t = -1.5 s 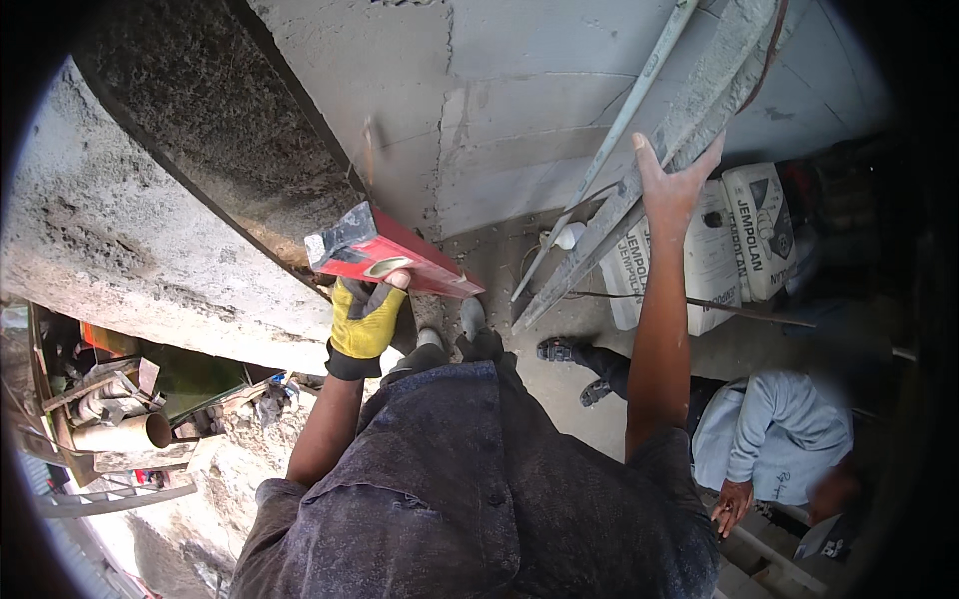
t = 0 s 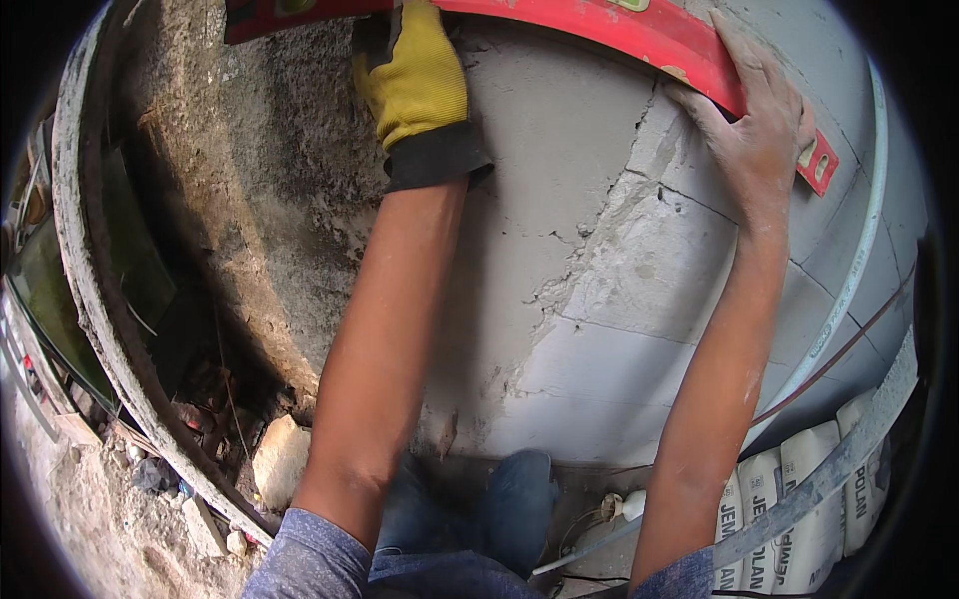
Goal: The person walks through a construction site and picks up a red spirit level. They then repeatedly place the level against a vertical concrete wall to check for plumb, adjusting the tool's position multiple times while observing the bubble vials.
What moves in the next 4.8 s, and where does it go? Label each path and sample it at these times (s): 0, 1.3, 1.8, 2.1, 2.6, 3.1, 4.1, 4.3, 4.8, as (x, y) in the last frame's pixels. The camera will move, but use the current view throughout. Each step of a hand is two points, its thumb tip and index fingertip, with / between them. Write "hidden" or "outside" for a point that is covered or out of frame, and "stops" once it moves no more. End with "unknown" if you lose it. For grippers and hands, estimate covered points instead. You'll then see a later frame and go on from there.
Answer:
red spirit level: (587, 12) (570, 28) (574, 33) (595, 30) (592, 34) (594, 30) (597, 24) stops
left hand: outside/(417, 14) outside outside/(395, 1) (379, 10)/(400, 19) (389, 18)/(398, 22) (394, 11)/(402, 17) outside/(405, 5) outside/(395, 5) (385, 1)/(408, 10)
right hand: (686, 99)/(718, 23) (694, 98)/(718, 27) (698, 103)/(720, 30) (686, 118)/(707, 35) (686, 120)/(704, 41) (686, 117)/(704, 37) (695, 96)/(718, 28) (687, 93)/(706, 23) (693, 99)/(712, 29)

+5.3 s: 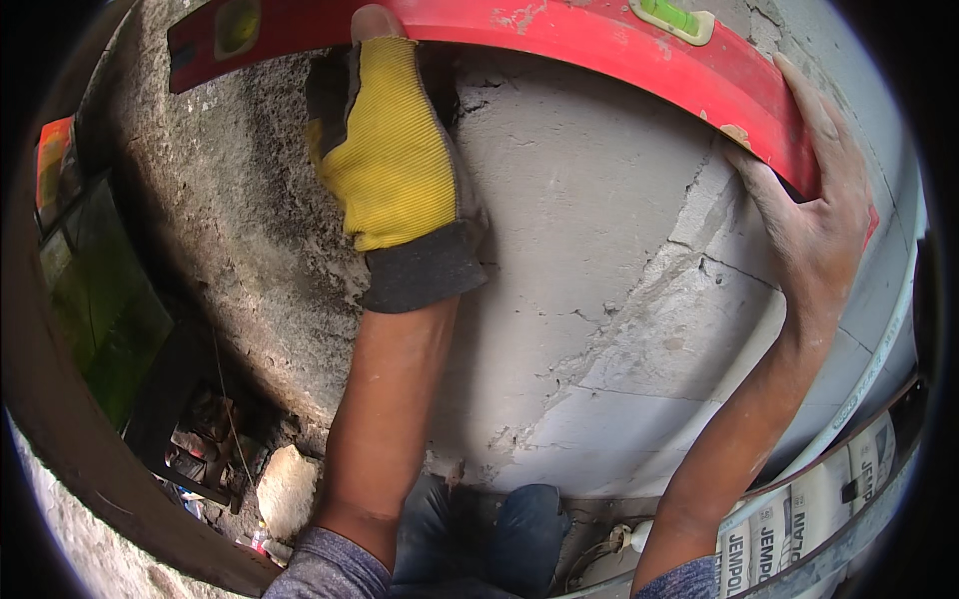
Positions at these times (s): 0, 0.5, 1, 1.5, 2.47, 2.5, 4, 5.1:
red spirit level: (644, 45) (627, 58) (645, 50) (642, 55) (639, 57) (638, 59) (619, 52) (639, 53)
left hand: (363, 13)/(389, 27) (340, 18)/(383, 18) (360, 17)/(395, 24) (352, 38)/(390, 24) (368, 27)/(380, 27) (369, 29)/(380, 28) (342, 6)/(368, 14) (362, 26)/(377, 34)
right hand: (754, 147)/(783, 65) (752, 157)/(790, 66) (747, 166)/(774, 71) (735, 169)/(769, 70) (734, 170)/(771, 78) (734, 170)/(771, 78) (757, 155)/(787, 70) (740, 173)/(774, 76)

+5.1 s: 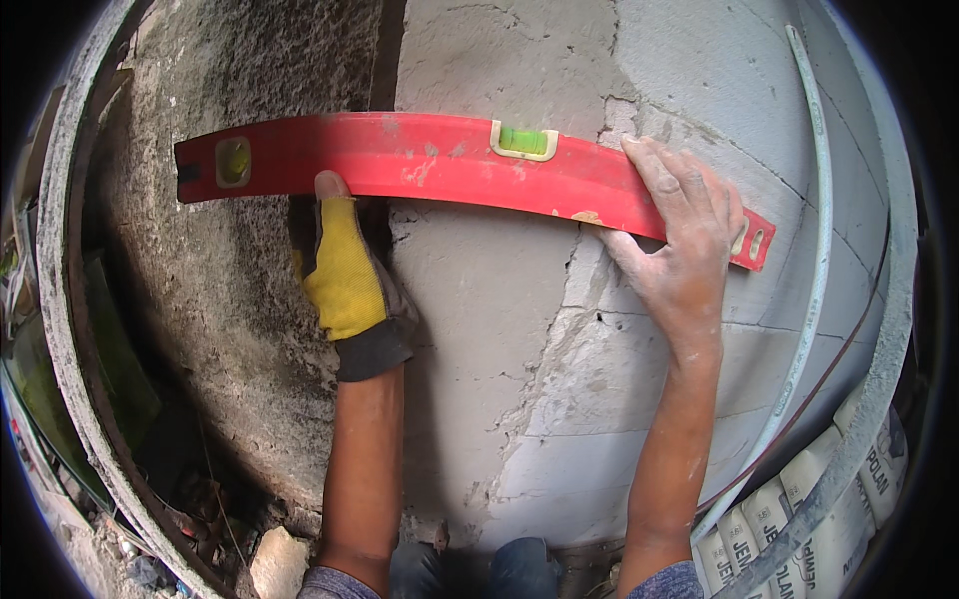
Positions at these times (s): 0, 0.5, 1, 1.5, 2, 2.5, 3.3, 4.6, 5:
red spirit level: (517, 166) (513, 162) (519, 159) (517, 161) (519, 163) (518, 165) (518, 162) (417, 166) (622, 111)
left hand: (319, 175)/(330, 169) (312, 169)/(337, 159) (320, 168)/(334, 158) (314, 172)/(330, 161) (323, 171)/(333, 162) (321, 174)/(332, 162) (317, 173)/(333, 168) (539, 432)/(510, 270) (452, 303)/(408, 145)
right hand: (621, 234)/(633, 146) (617, 229)/(627, 145) (623, 220)/(627, 140) (620, 225)/(626, 142) (620, 228)/(626, 142) (618, 229)/(626, 143) (614, 227)/(624, 143) (522, 462)/(578, 384) (704, 395)/(832, 331)

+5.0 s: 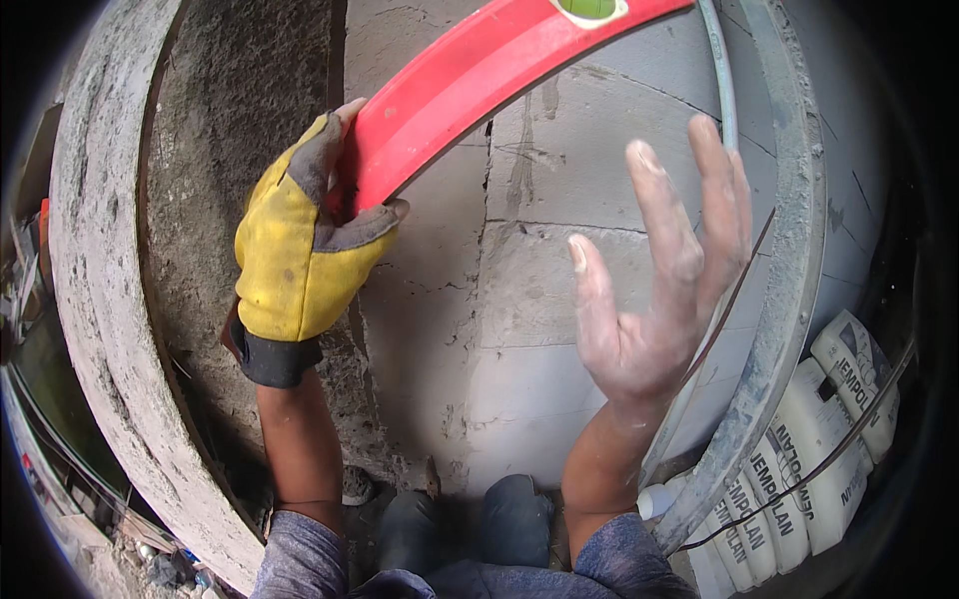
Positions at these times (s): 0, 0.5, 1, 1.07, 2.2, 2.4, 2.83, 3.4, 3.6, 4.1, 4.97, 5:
red spirit level: (487, 63) (400, 96) (427, 108) (430, 112) (434, 114) (426, 115) (427, 118) (429, 119) (429, 118) (428, 117) (460, 314) (458, 320)
left hand: (389, 204)/(352, 107) (362, 136)/(315, 88) (310, 140)/(319, 142) (308, 141)/(317, 142) (302, 148)/(315, 140) (304, 149)/(316, 140) (312, 152)/(318, 140) (314, 152)/(320, 143) (314, 153)/(321, 144) (314, 153)/(316, 142) (367, 266)/(460, 228) (365, 270)/(458, 235)
right hand: (572, 237)/(630, 148) (544, 142)/(550, 73) (553, 145)/(548, 81) (556, 146)/(552, 82) (555, 150)/(550, 87) (560, 155)/(554, 89) (560, 158)/(555, 87) (557, 160)/(556, 88) (557, 160)/(557, 89) (558, 160)/(556, 89) (513, 402)/(550, 349) (507, 407)/(544, 350)

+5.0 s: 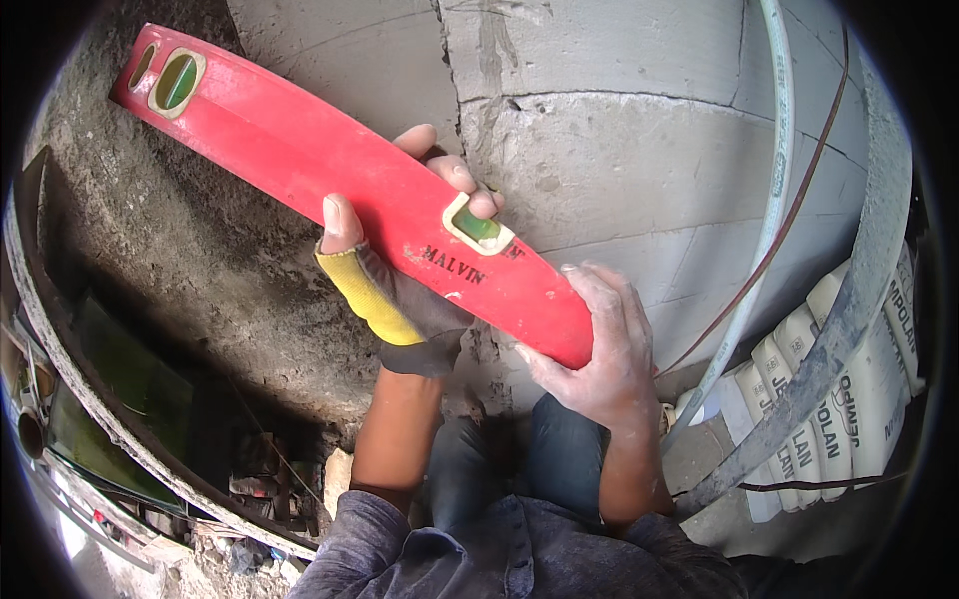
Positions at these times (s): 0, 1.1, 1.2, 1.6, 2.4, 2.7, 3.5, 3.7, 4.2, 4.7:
red spirit level: (442, 244) (446, 291) (442, 294) (433, 299) (427, 291) (447, 298) (319, 3) outside (354, 4) outside
left hand: (294, 217)/(415, 131) (395, 218)/(449, 191) (394, 217)/(448, 193) (367, 215)/(440, 187) (343, 201)/(426, 165) (330, 194)/(451, 177) (270, 85)/(201, 59) (193, 121)/(204, 113) (220, 91)/(237, 86) (204, 97)/(231, 90)
right hand: (534, 338)/(569, 264) (483, 324)/(482, 298) (476, 326)/(478, 304) (473, 322)/(475, 303) (466, 331)/(462, 299) (462, 320)/(487, 293) (514, 42)/outside (539, 0)/outside (515, 4)/outside (515, 5)/outside

